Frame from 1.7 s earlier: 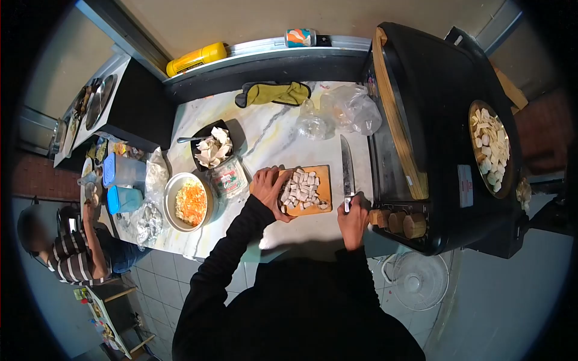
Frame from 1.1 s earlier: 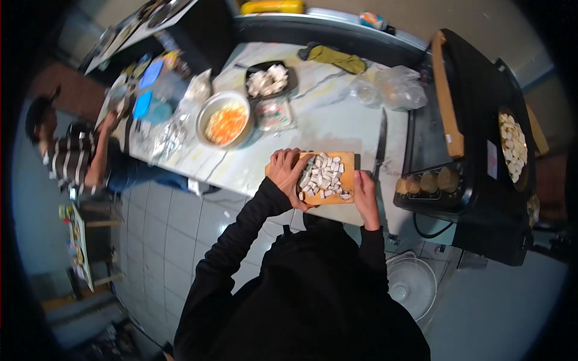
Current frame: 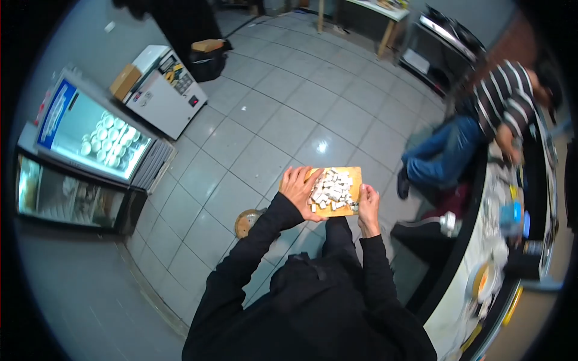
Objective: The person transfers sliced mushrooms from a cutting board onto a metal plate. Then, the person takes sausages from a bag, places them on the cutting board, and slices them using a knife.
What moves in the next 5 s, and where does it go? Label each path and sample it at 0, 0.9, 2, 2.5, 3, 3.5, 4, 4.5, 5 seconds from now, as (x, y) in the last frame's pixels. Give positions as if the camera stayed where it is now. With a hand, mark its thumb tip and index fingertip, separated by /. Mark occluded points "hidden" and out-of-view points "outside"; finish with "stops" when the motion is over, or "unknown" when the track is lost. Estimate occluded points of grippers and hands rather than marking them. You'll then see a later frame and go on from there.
wooden cutting board: (327, 191) (276, 44) outside outside outside outside outside outside outside
pile of pale sliced mushroom pieces: (332, 190) (282, 41) outside outside outside outside outside outside outside
left hand: (324, 216)/(323, 167) (245, 52)/(253, 51) outside outside outside outside outside outside outside
right hand: (363, 182)/(356, 183) (301, 30)/(298, 35) outside outside outside outside/(351, 2) outside/(351, 0) outside outside

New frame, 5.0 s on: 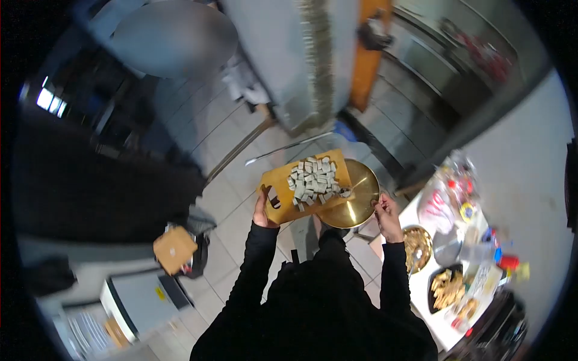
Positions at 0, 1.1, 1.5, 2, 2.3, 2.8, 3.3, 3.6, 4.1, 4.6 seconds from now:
wooden cutting board: (304, 186) (157, 339) outside outside outside outside outside outside outside outside
round gold metal plate: (350, 194) (161, 330) (156, 358) outside outside outside outside outside outside outside
pile of pale sliced mushroom pieces: (314, 180) (162, 323) (163, 345) outside outside outside outside outside outside outside
left hand: (258, 188)/(269, 179) (163, 360)/(163, 355) outside outside outside outside outside outside outside outside
right hand: (373, 201)/(373, 201) (155, 321)/(154, 322) (147, 350)/(147, 351) outside outside outside outside outside outside outside

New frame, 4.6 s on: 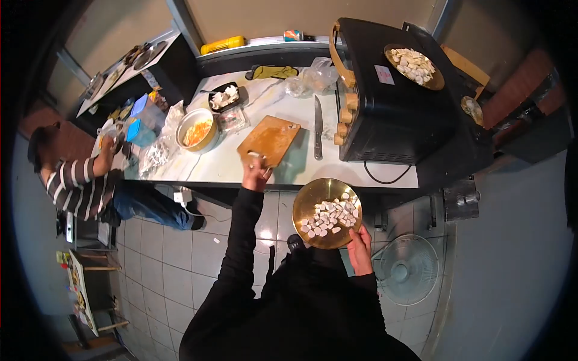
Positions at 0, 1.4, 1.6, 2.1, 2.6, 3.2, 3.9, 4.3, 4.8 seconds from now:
wooden cutting board: (268, 143) (290, 97) (290, 97) (290, 97) (283, 95) (283, 96) (276, 103) (275, 106) (276, 111)
kitchen knife: (318, 127) (318, 127) (318, 127) (322, 121) (319, 126) (330, 125) (325, 119) (299, 126) (301, 117)
round gold metal plate: (327, 213) (282, 151) (284, 157) (284, 157) (284, 157) (299, 145) (307, 135) (317, 137) (326, 128)
pile of pale sliced mushroom pieces: (330, 217) (290, 163) (292, 168) (292, 168) (292, 168) (302, 156) (309, 143) (319, 144) (328, 133)
left hand: (256, 157)/(253, 150) (261, 124)/(260, 125) (261, 124)/(260, 124) (289, 119)/(293, 115) (276, 104)/(274, 100) (276, 114)/(280, 89) (255, 119)/(276, 92) (256, 122)/(277, 93) (261, 126)/(279, 97)
right hand: (351, 228)/(350, 220) (302, 149)/(306, 154) (307, 143)/(312, 147) (319, 146)/(328, 140) (312, 150)/(315, 151) (321, 147)/(323, 149) (315, 137)/(323, 139) (293, 152)/(305, 146) (303, 138)/(311, 133)

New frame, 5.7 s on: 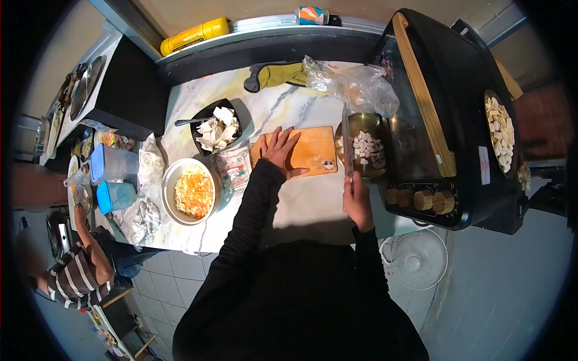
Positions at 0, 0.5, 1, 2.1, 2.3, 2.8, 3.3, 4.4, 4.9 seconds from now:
kitchen knife: (348, 147) (317, 151) (314, 149) (314, 152) (317, 153) (317, 156) (317, 156) hidden (311, 148)
right hand: (345, 177)/(347, 177) (319, 183)/(325, 182) (319, 181)/(326, 176) (319, 178)/(325, 176) (320, 175)/(326, 172) (319, 176)/(326, 173) (322, 177)/(330, 170) (292, 105)/(293, 95) (296, 115)/(305, 120)

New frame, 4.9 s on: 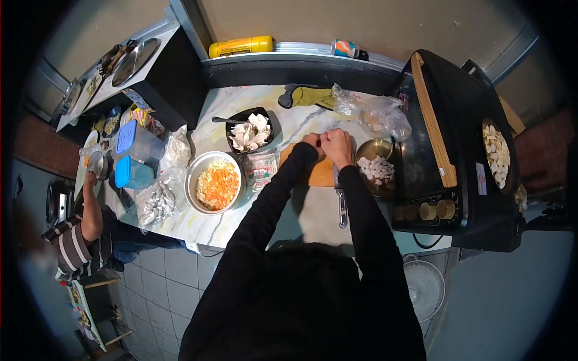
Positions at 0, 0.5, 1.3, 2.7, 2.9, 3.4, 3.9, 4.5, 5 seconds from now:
clear bag of round sausages: hidden hidden hidden (143, 129) (137, 120) (171, 90) (252, 71) (263, 77) (260, 78)
left hand: (325, 144)/(322, 144) (315, 162)/(317, 162) (161, 126)/(153, 123) (122, 117)/(118, 121) (110, 108)/(108, 112) (138, 58)/(139, 58) (228, 54)/(231, 56) (242, 59)/(242, 52) (248, 58)/(241, 55)
right hand: (324, 131)/(330, 137) (323, 155)/(332, 171) (338, 172)/(332, 177) (318, 176)/(316, 192) (317, 176)/(316, 194) (321, 179)/(321, 192) (331, 175)/(329, 185) (341, 176)/(337, 187) (338, 182)/(336, 189)

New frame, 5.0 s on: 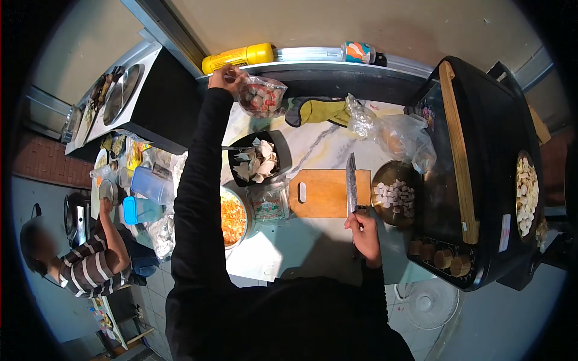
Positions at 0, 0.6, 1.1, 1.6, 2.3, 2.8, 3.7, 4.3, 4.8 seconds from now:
kitchen knife: (352, 199) (352, 199) (352, 199) (352, 199) (353, 202) (363, 207) (352, 189) (348, 190) (345, 187)
clear bag of round sausages: (261, 96) (256, 116) stops
round brown sausage ball: hidden hidden hidden hidden (224, 143) (339, 194) (346, 185) (342, 187) (341, 189)
left hand: (245, 74)/(236, 71) (222, 116)/(220, 114) (224, 123)/(227, 117) (232, 126)/(236, 109) (225, 149)/(221, 134) (341, 200)/(339, 184) (341, 193)/(342, 182) stops
right hand: (351, 216)/(348, 223) (352, 218)/(349, 226) (349, 219)/(347, 227) (350, 221)/(348, 227) (351, 225)/(361, 217) (353, 228)/(360, 219) (351, 229)/(357, 198) (347, 224)/(352, 196) (346, 227)/(350, 199)

